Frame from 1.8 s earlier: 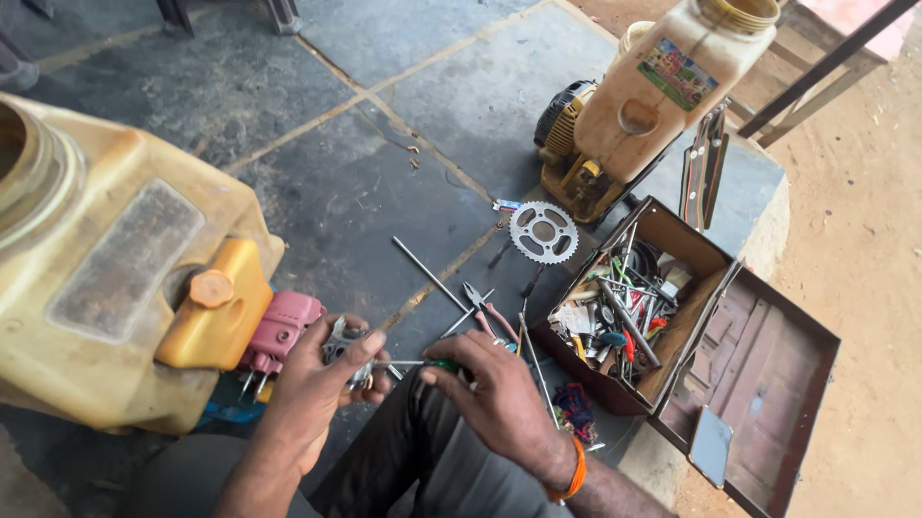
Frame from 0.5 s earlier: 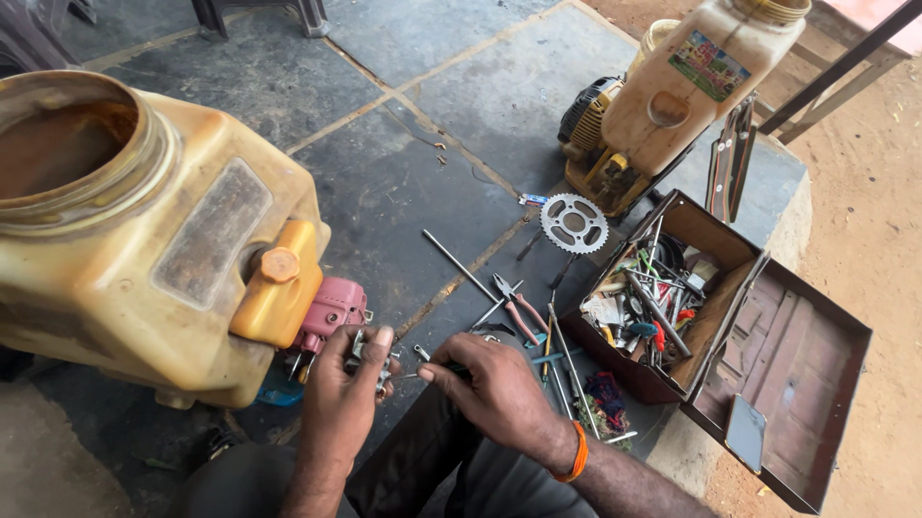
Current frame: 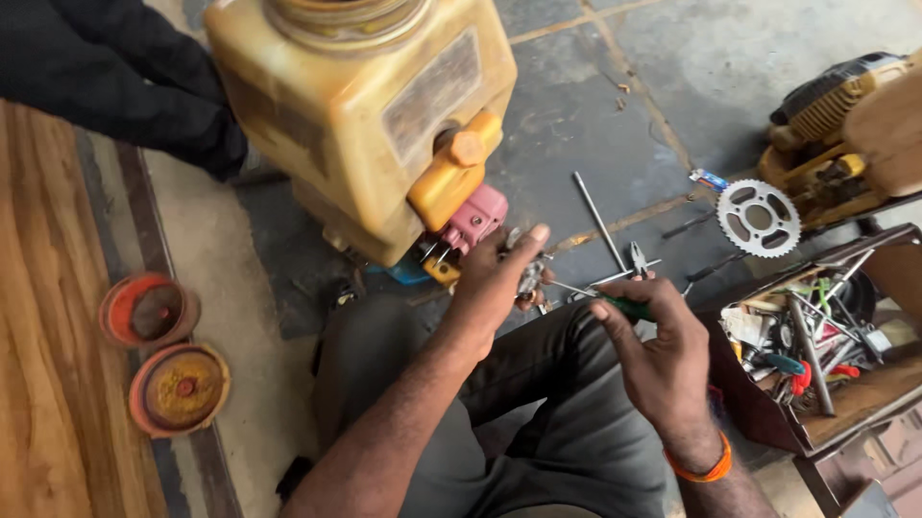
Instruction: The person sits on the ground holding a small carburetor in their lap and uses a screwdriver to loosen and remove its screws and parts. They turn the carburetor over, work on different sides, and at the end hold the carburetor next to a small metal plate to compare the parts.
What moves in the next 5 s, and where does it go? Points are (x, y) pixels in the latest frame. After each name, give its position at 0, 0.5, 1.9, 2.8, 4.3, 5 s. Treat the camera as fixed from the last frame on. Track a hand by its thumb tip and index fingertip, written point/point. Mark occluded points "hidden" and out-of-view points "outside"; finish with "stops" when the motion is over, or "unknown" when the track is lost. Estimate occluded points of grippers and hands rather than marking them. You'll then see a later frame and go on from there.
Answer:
small metal carburetor: (526, 268) (514, 273) (524, 253) (536, 261) (543, 268) (548, 265)
green-handled screwdriver: (605, 298) (585, 298) (596, 286) (591, 295) (602, 302) (607, 299)
left hand: (540, 231)/(537, 249) (526, 236)/(526, 256) (545, 227)/(539, 243) (562, 241)/(549, 255) (568, 244)/(557, 261) (566, 234)/(555, 256)

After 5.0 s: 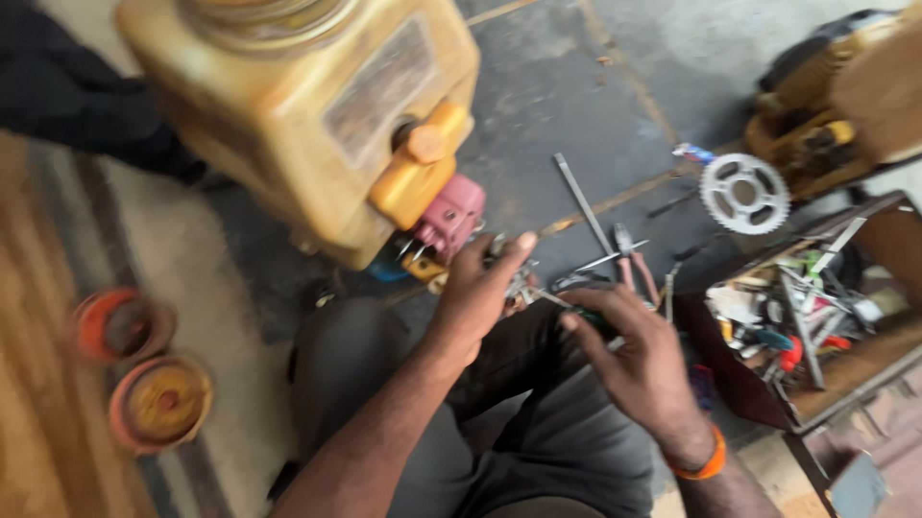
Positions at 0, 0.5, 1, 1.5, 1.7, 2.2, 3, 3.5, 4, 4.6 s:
green-handled screwdriver: (571, 307) (566, 305) (564, 303) (564, 310) (566, 310) (562, 315) (566, 318) (568, 324) stops
left hand: (527, 238)/(519, 260) (521, 235)/(514, 257) (527, 237)/(518, 260) (537, 251)/(525, 262) (541, 252)/(527, 265) (547, 260)/(532, 270) (549, 263)/(537, 269) stops
right hand: (565, 323)/(567, 296) (559, 321)/(558, 292) (559, 321)/(554, 293) (571, 303)/(551, 309) (562, 323)/(572, 309) (560, 324)/(566, 315) (556, 329)/(564, 320) (562, 330)/(566, 323) (568, 307)/(561, 324) (569, 311)/(563, 326)

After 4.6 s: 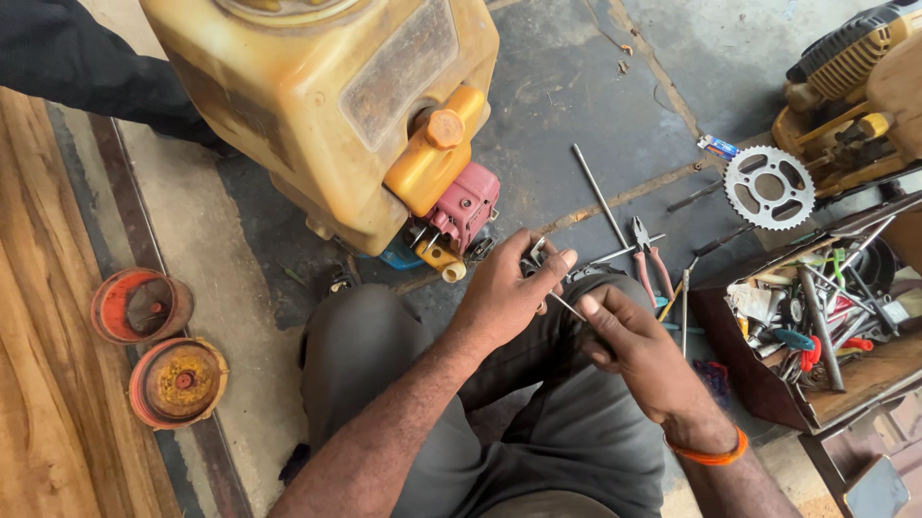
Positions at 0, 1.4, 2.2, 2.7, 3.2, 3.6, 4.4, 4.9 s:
small metal carburetor: (534, 260) (537, 258) (541, 262) (541, 268) (520, 253) (507, 255) (494, 252) (506, 252)
green-handled screwdriver: (583, 318) (586, 312) (585, 308) (587, 302) (597, 299) (556, 314) (520, 314) (529, 309)
left hand: (572, 257)/(555, 262) (575, 255)/(557, 263) (577, 258)/(556, 264) (563, 242)/(558, 254) (538, 229)/(533, 235) (520, 223)/(510, 229) (490, 213)/(490, 227) (502, 212)/(502, 226)
right hand: (587, 302)/(580, 317) (579, 323)/(585, 317) (583, 323)/(584, 304) (589, 307)/(581, 314) (607, 306)/(581, 304) (565, 321)/(544, 331) (528, 318)/(518, 345) (539, 306)/(527, 330)

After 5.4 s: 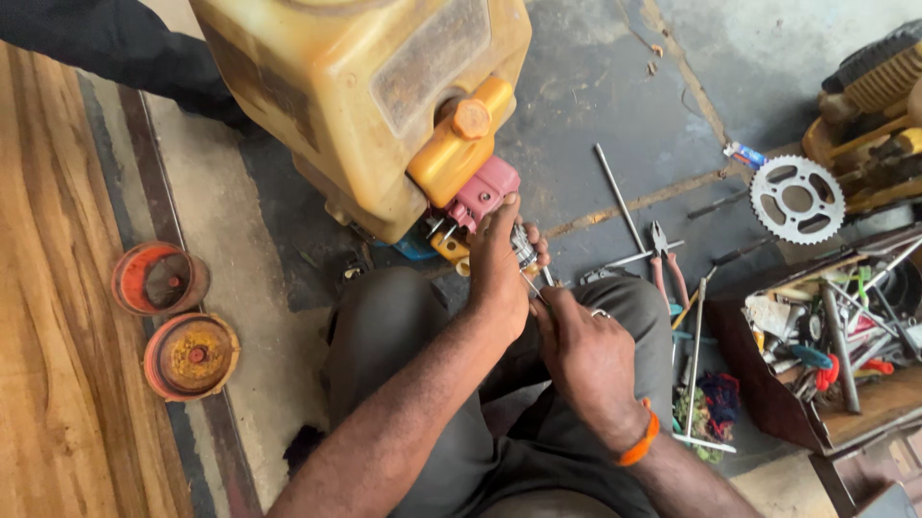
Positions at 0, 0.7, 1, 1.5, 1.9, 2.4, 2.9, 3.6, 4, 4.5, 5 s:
small metal carburetor: (520, 245) (530, 240) (532, 241) (528, 250) (523, 248) (515, 239) (517, 242) (534, 255) (540, 254) stops
green-handled screwdriver: (542, 296) (571, 284) (579, 283) (587, 288) (570, 296) (564, 294) (560, 291) (592, 286) (604, 287) (612, 277) (616, 275)
left hand: (513, 199)/(516, 219) (531, 220)/(525, 224) (535, 218)/(530, 222) (546, 217)/(532, 224) (546, 219)/(525, 223) (547, 213)/(527, 220) (535, 214)/(527, 233) (549, 233)/(536, 233) (553, 236)/(542, 234) (555, 234)/(542, 234) (553, 226)/(549, 239)
right hand: (537, 310)/(550, 300) (566, 299)/(577, 282) (584, 288)/(592, 284) (596, 295)/(586, 301) (579, 299)/(568, 312) (571, 300)/(555, 298) (554, 299)/(544, 290) (590, 300)/(591, 280) (601, 292)/(606, 278) (608, 281)/(616, 271) (610, 279)/(618, 269)

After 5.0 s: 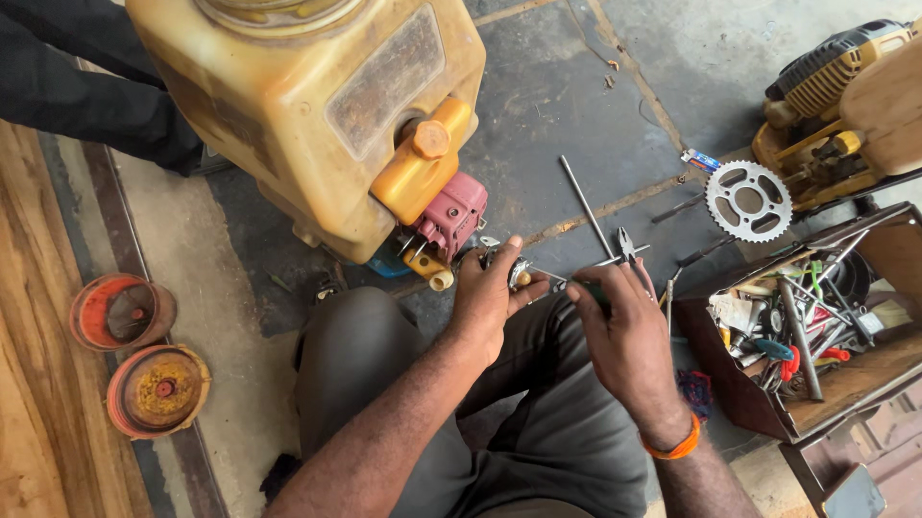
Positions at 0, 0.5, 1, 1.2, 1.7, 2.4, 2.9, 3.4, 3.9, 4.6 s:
green-handled screwdriver: (575, 283) (573, 281) (574, 284) (578, 282) (555, 313) (548, 310) stops
right hand: (570, 288)/(577, 278) (567, 295)/(581, 274) (572, 291)/(584, 275) (576, 298)/(586, 273) (550, 323)/(549, 305) (556, 311)/(534, 313) (546, 319)/(544, 320) (552, 306)/(549, 313) (545, 312)/(566, 296) (548, 313)/(555, 300)

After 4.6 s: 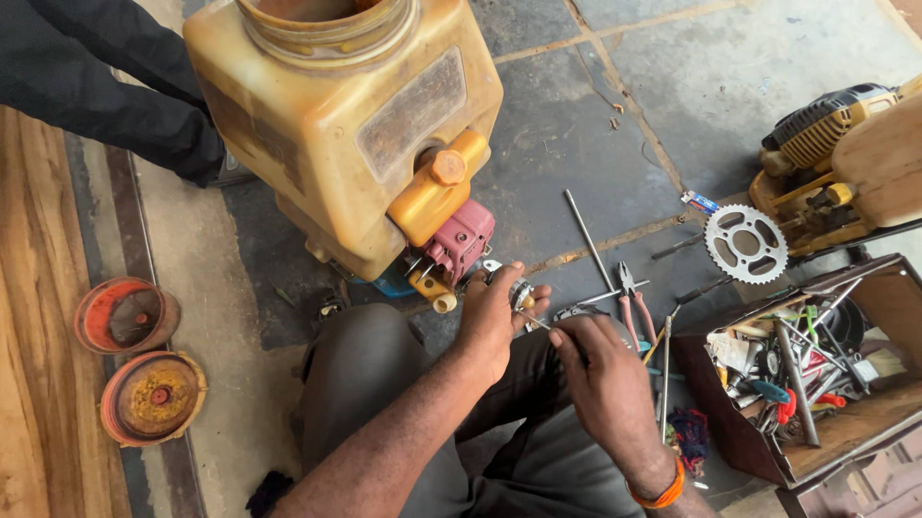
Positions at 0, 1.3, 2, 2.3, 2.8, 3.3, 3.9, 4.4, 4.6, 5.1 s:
small metal carburetor: (513, 289) (513, 292) (515, 294) (519, 295) (520, 287) (519, 290) (532, 290) (536, 277) stops
green-handled screwdriver: (555, 331) (557, 326) (569, 319) (568, 318) (560, 332) (551, 337) (576, 324) (593, 322) (593, 314) (587, 312)
left hand: (518, 265)/(511, 266) (510, 264)/(513, 272) (511, 263)/(518, 276) (513, 265)/(522, 276) (533, 270)/(523, 272) (529, 274)/(521, 276) (542, 278)/(538, 279) (545, 277)/(548, 284) (541, 273)/(546, 278) (537, 269)/(547, 281)
right hand: (553, 338)/(560, 327) (556, 341)/(562, 318) (573, 327)/(582, 316) (569, 326)/(578, 315) (564, 336)/(545, 340) (540, 341)/(542, 325) (577, 323)/(578, 327) (606, 318)/(604, 327) (600, 314)/(602, 324) (588, 314)/(596, 315)

